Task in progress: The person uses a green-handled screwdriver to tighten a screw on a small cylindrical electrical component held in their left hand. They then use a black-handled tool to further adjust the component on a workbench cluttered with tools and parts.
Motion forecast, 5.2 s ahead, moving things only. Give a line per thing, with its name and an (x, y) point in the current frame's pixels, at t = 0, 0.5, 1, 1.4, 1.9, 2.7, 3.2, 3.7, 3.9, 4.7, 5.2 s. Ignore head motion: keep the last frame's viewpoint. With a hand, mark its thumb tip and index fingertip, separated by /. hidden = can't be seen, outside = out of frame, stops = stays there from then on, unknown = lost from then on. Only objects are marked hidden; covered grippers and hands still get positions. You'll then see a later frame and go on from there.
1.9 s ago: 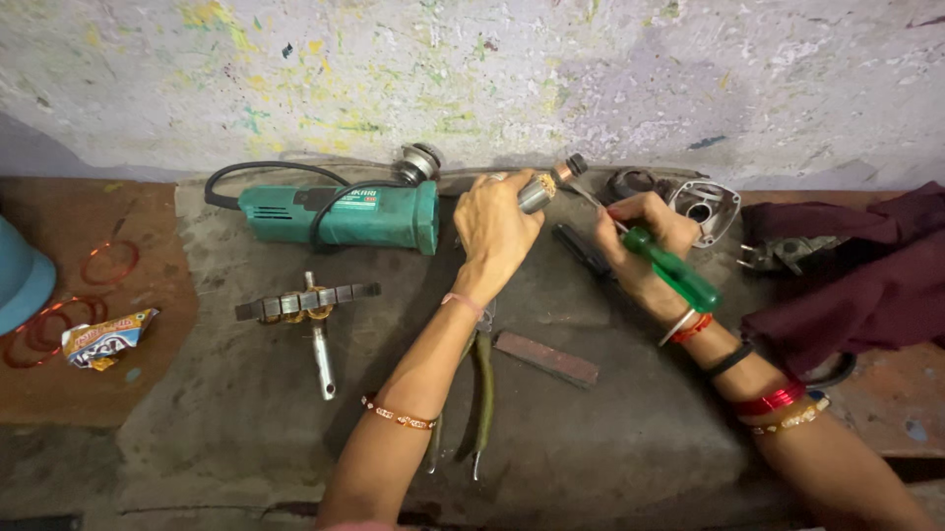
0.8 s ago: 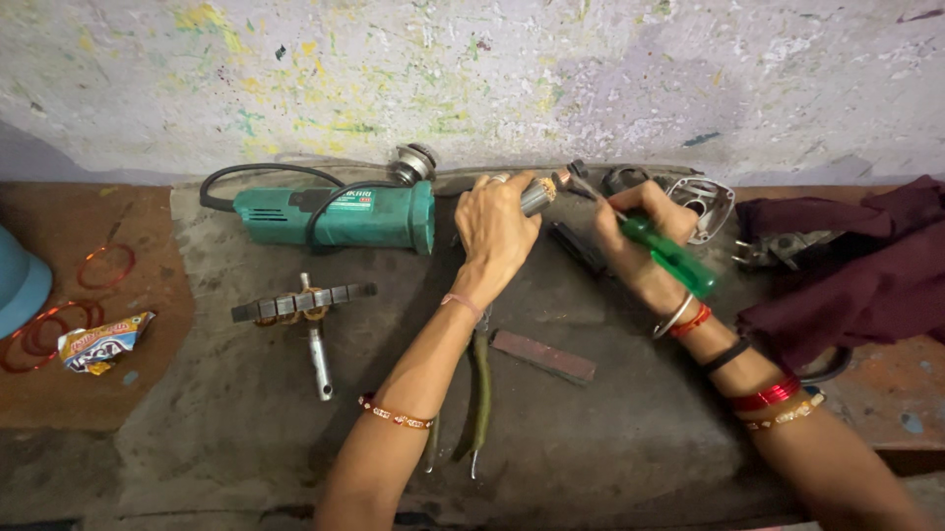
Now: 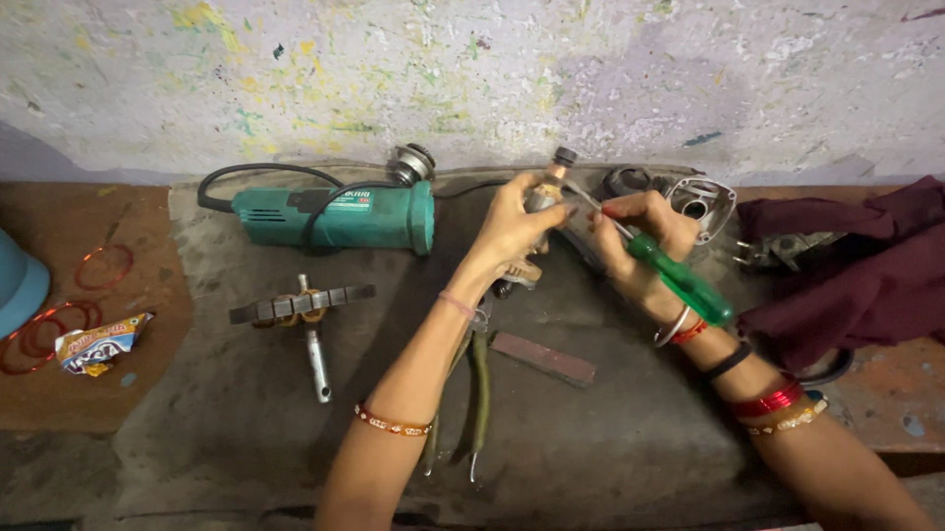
green-handled screwdriver: (650, 254) (640, 271) (649, 263) (661, 255) (646, 260) (678, 242) (593, 249) (603, 247) stops
cylindrical motor armature: (536, 218) (534, 223) (536, 222) (540, 227) (514, 222) (504, 199) (508, 196) (521, 206) (521, 202) (525, 184) (525, 195)
small black rubber bearing cap: (564, 156) (555, 155) (563, 158) (570, 165) (556, 177) (546, 161) (549, 153) (570, 178) (564, 164) (549, 135) (543, 143)
left hand: (570, 208)/(561, 179) (555, 227)/(562, 199) (557, 228)/(566, 200) (567, 200)/(554, 186) (552, 204)/(543, 175) (554, 189)/(546, 148) (561, 183)/(551, 146) (571, 203)/(569, 165) (570, 197)/(562, 152) (550, 179)/(531, 143) (551, 172)/(539, 136)
right hand: (602, 212)/(613, 209) (588, 230)/(598, 225) (595, 226)/(607, 225) (614, 213)/(627, 211) (596, 219)/(607, 219) (630, 200)/(641, 199) (615, 212)/(598, 203) (581, 215)/(582, 168) (584, 175)/(577, 149) (551, 133)/(543, 118) (546, 161)/(536, 127)

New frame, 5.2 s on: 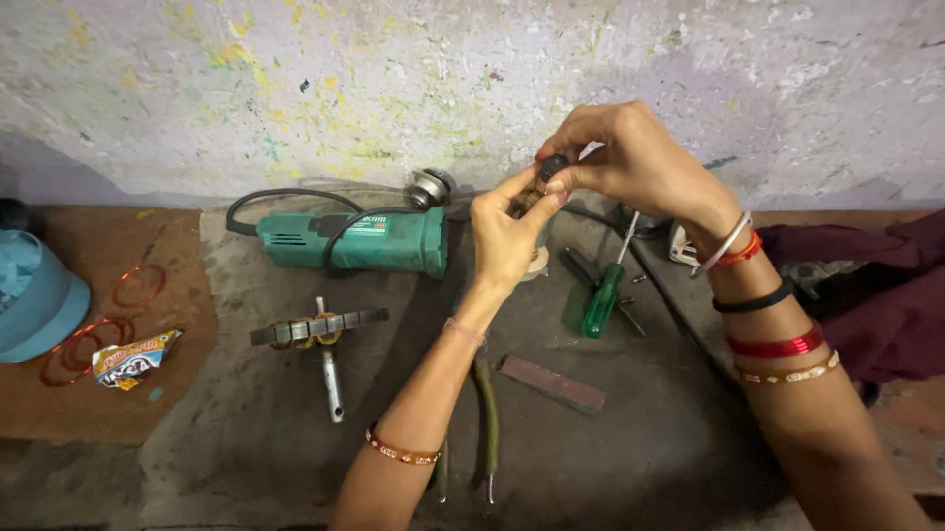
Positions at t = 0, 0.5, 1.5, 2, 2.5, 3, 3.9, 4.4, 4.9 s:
small black rubber bearing cap: (554, 168) (561, 172) (564, 169) (564, 167) (538, 168) (547, 172) (547, 174) (533, 164) (526, 156)
left hand: (562, 196)/(550, 161) (570, 197)/(559, 164) (573, 196)/(566, 165) (570, 202)/(562, 169) (546, 193)/(537, 157) (556, 194)/(546, 174) (556, 196)/(549, 183) (551, 182)/(537, 155) (513, 157)/(538, 146)
right hand: (555, 188)/(546, 154) (560, 190)/(547, 159) (567, 189)/(553, 162) (561, 187)/(552, 155) (532, 197)/(543, 154) (540, 200)/(542, 159) (551, 192)/(538, 164) (609, 169)/(602, 167) (640, 283)/(619, 258)

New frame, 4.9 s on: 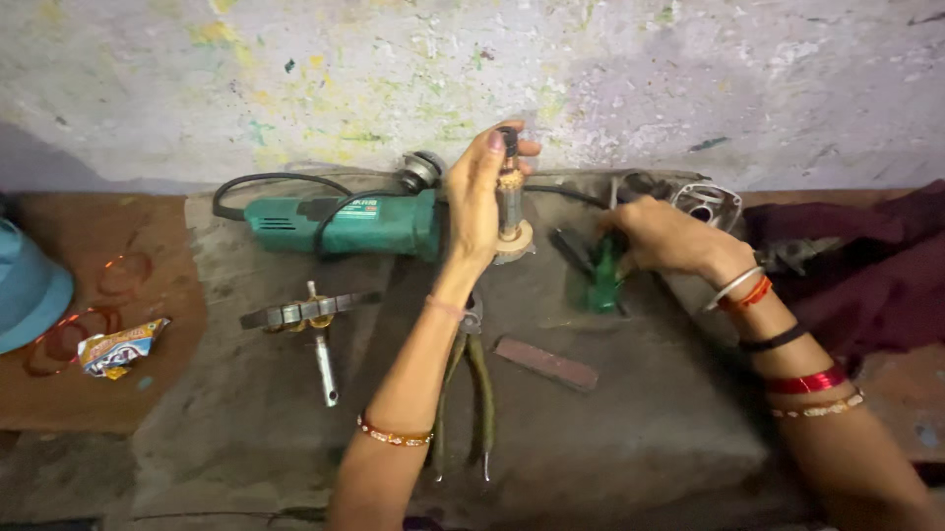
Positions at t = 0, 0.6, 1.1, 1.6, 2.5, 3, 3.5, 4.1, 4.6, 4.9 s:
green-handled screwdriver: (610, 248) (670, 201) (611, 239) (607, 242) (598, 254) (590, 255) (574, 262) (641, 234) (571, 269) (566, 272)
small black rubber bearing cap: (508, 139) (515, 148) (512, 147) (512, 150) (514, 153) (515, 150) (519, 150) (531, 157) stops
left hand: (495, 139)/(520, 129) (501, 145)/(528, 142) (499, 146)/(526, 142) (497, 148)/(527, 147) (495, 149)/(528, 151) (497, 148)/(532, 151) (505, 147)/(535, 151) (520, 153)/(546, 162) stops
right hand: (624, 264)/(604, 240) (632, 171)/(649, 164) (580, 219)/(598, 213) (577, 223)/(596, 220) (570, 232)/(587, 232) (567, 233)/(584, 233) (554, 241)/(568, 245) (590, 210)/(613, 215) (556, 248)/(564, 248) (555, 241)/(566, 253)

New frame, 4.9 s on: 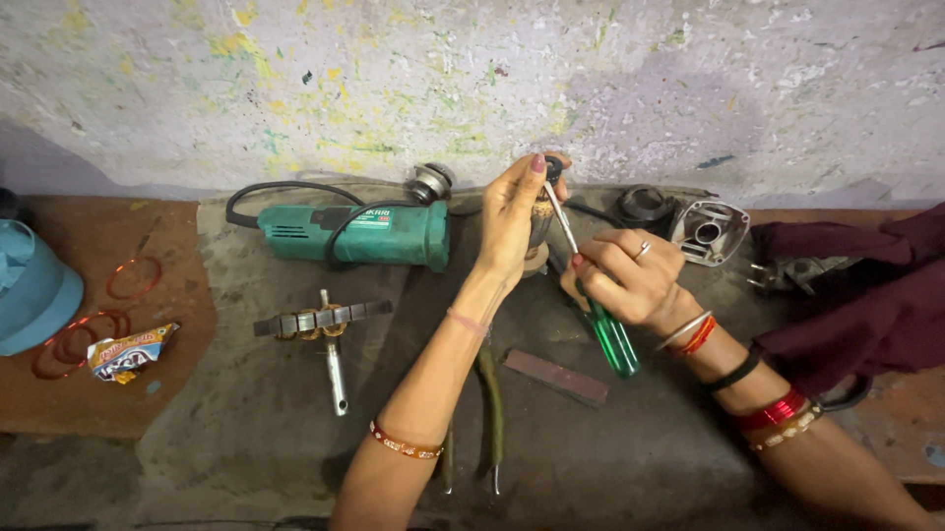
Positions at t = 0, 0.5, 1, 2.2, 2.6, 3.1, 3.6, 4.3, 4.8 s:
green-handled screwdriver: (588, 285) (599, 285) (610, 281) (613, 281) (615, 299) (610, 296) (616, 290) (655, 267) (693, 151)
left hand: (538, 161)/(567, 169) (534, 160)/(563, 169) (533, 160)/(565, 168) (541, 165)/(573, 171) (510, 154)/(553, 172) (532, 159)/(573, 176) (540, 159)/(568, 171) stops
right hand: (574, 251)/(585, 264) (581, 250)/(593, 259) (588, 245)/(604, 247) (595, 247)/(603, 246) (585, 264)/(603, 269) (581, 264)/(597, 264) (590, 254)/(602, 256) (604, 218)/(621, 224) (611, 166)/(624, 167)

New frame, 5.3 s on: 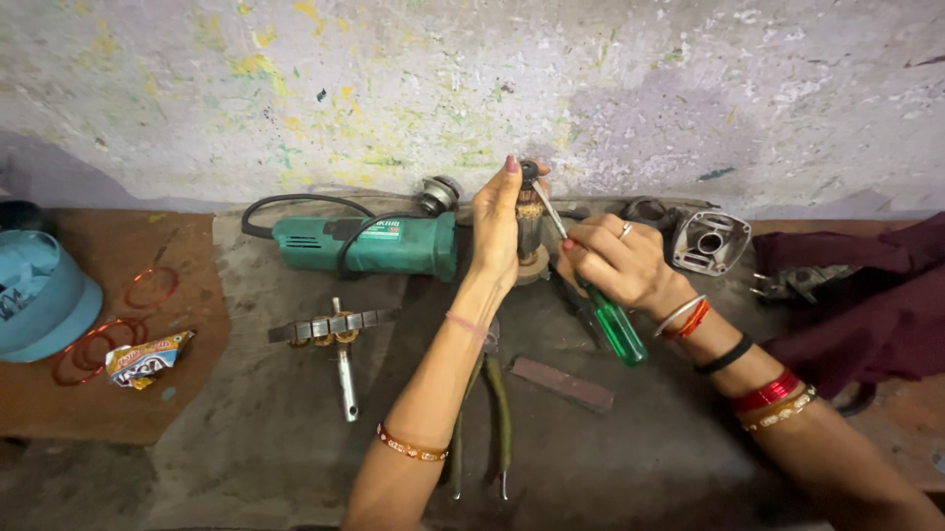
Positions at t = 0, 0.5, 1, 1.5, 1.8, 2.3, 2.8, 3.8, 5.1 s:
green-handled screwdriver: (588, 277) (584, 279) (633, 251) (639, 198) (582, 274) (587, 276) (674, 174) (599, 273) (597, 274)
small black rubber bearing cap: (529, 170) (529, 172) (532, 175) (525, 175) (519, 168) (520, 172) (538, 182) (533, 181) (550, 175)
left hand: (512, 163)/(543, 173) (512, 164)/(544, 176) (516, 167)/(545, 178) (508, 167)/(539, 176) (499, 163)/(533, 172) (506, 168)/(536, 174) (523, 172)/(551, 188) (519, 172)/(549, 183) (553, 191)/(561, 196)
right hand: (570, 245)/(576, 246) (565, 242)/(577, 253) (576, 212)/(595, 221) (571, 191)/(585, 190) (554, 230)/(569, 229) (551, 234)/(566, 234) (590, 174)/(607, 182) (592, 248)/(581, 240) (554, 169)/(541, 168)

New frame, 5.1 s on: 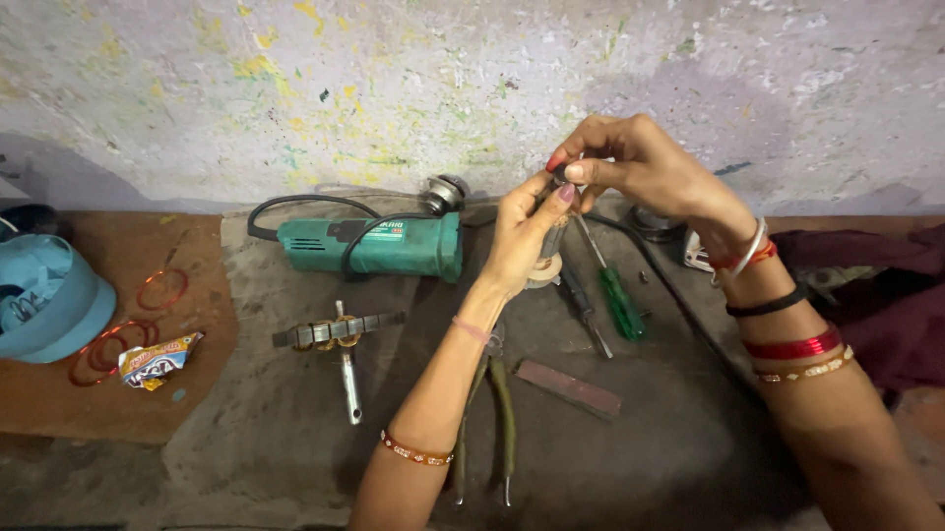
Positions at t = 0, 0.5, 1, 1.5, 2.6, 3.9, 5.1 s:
small black rubber bearing cap: (564, 174) (568, 177) (574, 172) (593, 161) hidden (615, 240) (615, 240)
left hand: (567, 191)/(575, 196) (578, 195)/(569, 178) (577, 203)/(568, 191) (570, 195)/(576, 179) (587, 226)/(584, 194) (584, 236)/(578, 203) (590, 232)/(581, 221)
right hand: (568, 170)/(554, 168) (568, 166)/(566, 166) (578, 159)/(569, 176) (603, 140)/(575, 154) (610, 243)/(609, 222) (596, 229)/(574, 187) (568, 207)/(556, 185)

